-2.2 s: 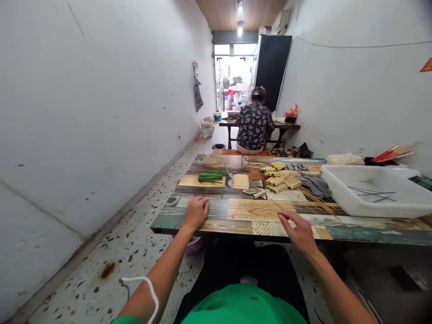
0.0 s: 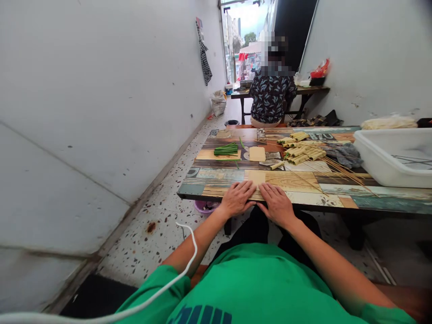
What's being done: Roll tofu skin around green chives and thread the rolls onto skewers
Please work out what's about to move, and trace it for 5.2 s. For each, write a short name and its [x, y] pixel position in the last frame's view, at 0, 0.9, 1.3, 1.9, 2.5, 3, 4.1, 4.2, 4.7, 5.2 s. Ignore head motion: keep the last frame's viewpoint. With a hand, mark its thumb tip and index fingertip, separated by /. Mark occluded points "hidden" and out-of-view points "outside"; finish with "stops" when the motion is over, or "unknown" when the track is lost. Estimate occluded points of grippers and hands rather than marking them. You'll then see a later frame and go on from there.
tofu skin sheet: [256, 184] [257, 176] [258, 177] [257, 177] [259, 179] [259, 179] [259, 179] [259, 179] [259, 179] [261, 176]
small bunch of green chives: hidden hidden [231, 148] [232, 147] [237, 156] [239, 157] [255, 164] [257, 169] [260, 182] [261, 183]
left hand: [256, 203]/[256, 187] [257, 194]/[253, 174] [259, 197]/[254, 174] [251, 186]/[250, 173] [234, 158]/[234, 161] [239, 155]/[237, 162] [255, 164]/[254, 162] [256, 169]/[255, 167] [258, 182]/[260, 185] [259, 187]/[260, 190]
right hand: [258, 202]/[259, 187] [234, 151]/[234, 151] [234, 149]/[234, 151] [238, 147]/[238, 149] [244, 155]/[241, 157] [241, 159]/[244, 161] [258, 162]/[259, 163] [259, 168]/[261, 170] [264, 183]/[263, 188] [263, 186]/[264, 191]

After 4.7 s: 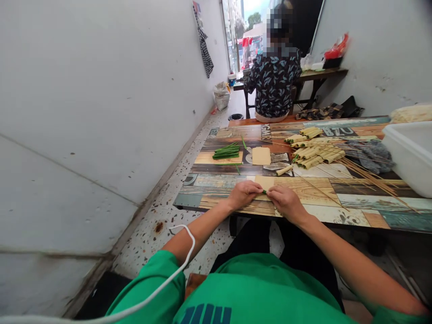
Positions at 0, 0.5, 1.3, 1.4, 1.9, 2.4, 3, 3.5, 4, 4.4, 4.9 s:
left hand: [261, 192]/[263, 195] [262, 199]/[263, 201] [265, 195]/[262, 196] [265, 195]/[263, 196] [263, 194]/[264, 195] [263, 196]/[259, 196] [262, 192]/[261, 193] [261, 189]/[259, 192] [263, 191]/[261, 192] [261, 188]/[264, 184] [263, 181]/[262, 184]
right hand: [268, 194]/[267, 199] [267, 197]/[269, 202] [269, 192]/[269, 195] [270, 192]/[269, 196] [265, 196]/[265, 196] [264, 194]/[267, 196] [264, 192]/[267, 195] [265, 190]/[267, 192] [265, 187]/[267, 188] [267, 187]/[264, 182] [289, 178]/[289, 175]

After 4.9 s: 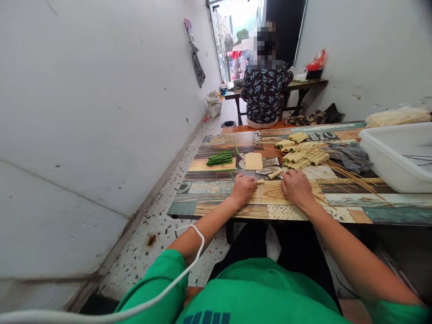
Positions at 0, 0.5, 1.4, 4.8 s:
bamboo skewer with tofu rolls: [275, 174] [272, 183] [265, 192] hidden
right hand: [280, 180]/[280, 178] [292, 198]/[287, 198] [287, 207]/[284, 211] [257, 161]/[257, 163]

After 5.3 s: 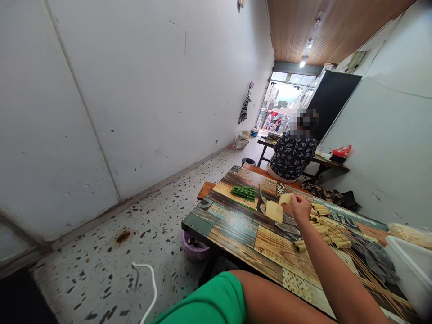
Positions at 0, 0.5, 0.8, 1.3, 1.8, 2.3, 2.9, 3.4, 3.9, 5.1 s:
tofu skin sheet: [286, 199] [254, 232] [254, 233] [269, 244] stops
right hand: [292, 195]/[291, 196] [258, 249]/[252, 244] [261, 216]/[257, 215] [252, 199]/[252, 200] [256, 196]/[256, 198] [256, 197]/[254, 198] [251, 198]/[255, 200] [254, 194]/[256, 195] unknown

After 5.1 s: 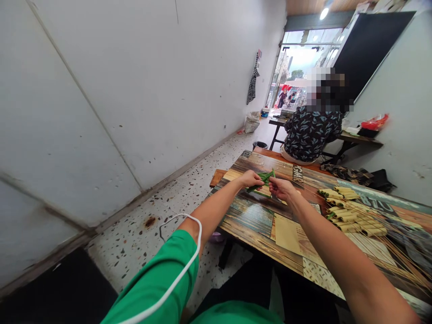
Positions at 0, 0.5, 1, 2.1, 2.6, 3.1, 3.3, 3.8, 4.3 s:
small bunch of green chives: [265, 180] [263, 179] [279, 193] [302, 211] [292, 230] [290, 241] [289, 241] [288, 243] hidden
left hand: [264, 184]/[262, 188] [255, 182]/[257, 185] [276, 200]/[275, 204] [299, 212]/[302, 220] [286, 230]/[290, 227] [289, 241]/[285, 245] [288, 242]/[285, 246] [288, 252]/[281, 246] [286, 239]/[283, 242]
right hand: [267, 178]/[270, 180] [268, 184]/[267, 177] [285, 201]/[283, 203] [300, 207]/[308, 212] [298, 238]/[297, 236] [296, 244]/[291, 248] [294, 246]/[290, 248] [291, 245]/[291, 249] [293, 241]/[291, 246]

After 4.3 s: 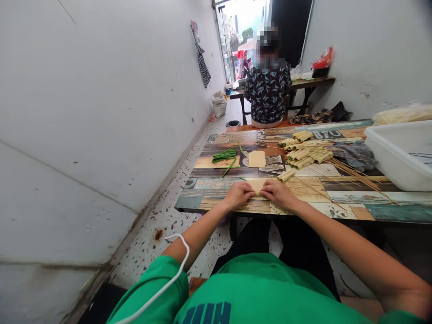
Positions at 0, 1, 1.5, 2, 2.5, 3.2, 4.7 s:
tofu skin sheet: [285, 174] [285, 174] [285, 174] [285, 174] [285, 174] [285, 174] [264, 192]
bamboo skewer with tofu rolls: [288, 176] [288, 176] [288, 176] [288, 176] [288, 176] [288, 176] [268, 196]
left hand: [256, 193]/[255, 196] [258, 195]/[256, 194] [257, 195]/[256, 195] [256, 192]/[254, 195] [255, 191]/[253, 195] [254, 190]/[252, 192] [255, 182]/[251, 188]
right hand: [260, 192]/[262, 196] [263, 189]/[261, 191] [259, 193]/[262, 194] [258, 191]/[262, 194] [260, 188]/[263, 193] [257, 189]/[259, 190] [287, 204]/[282, 205]

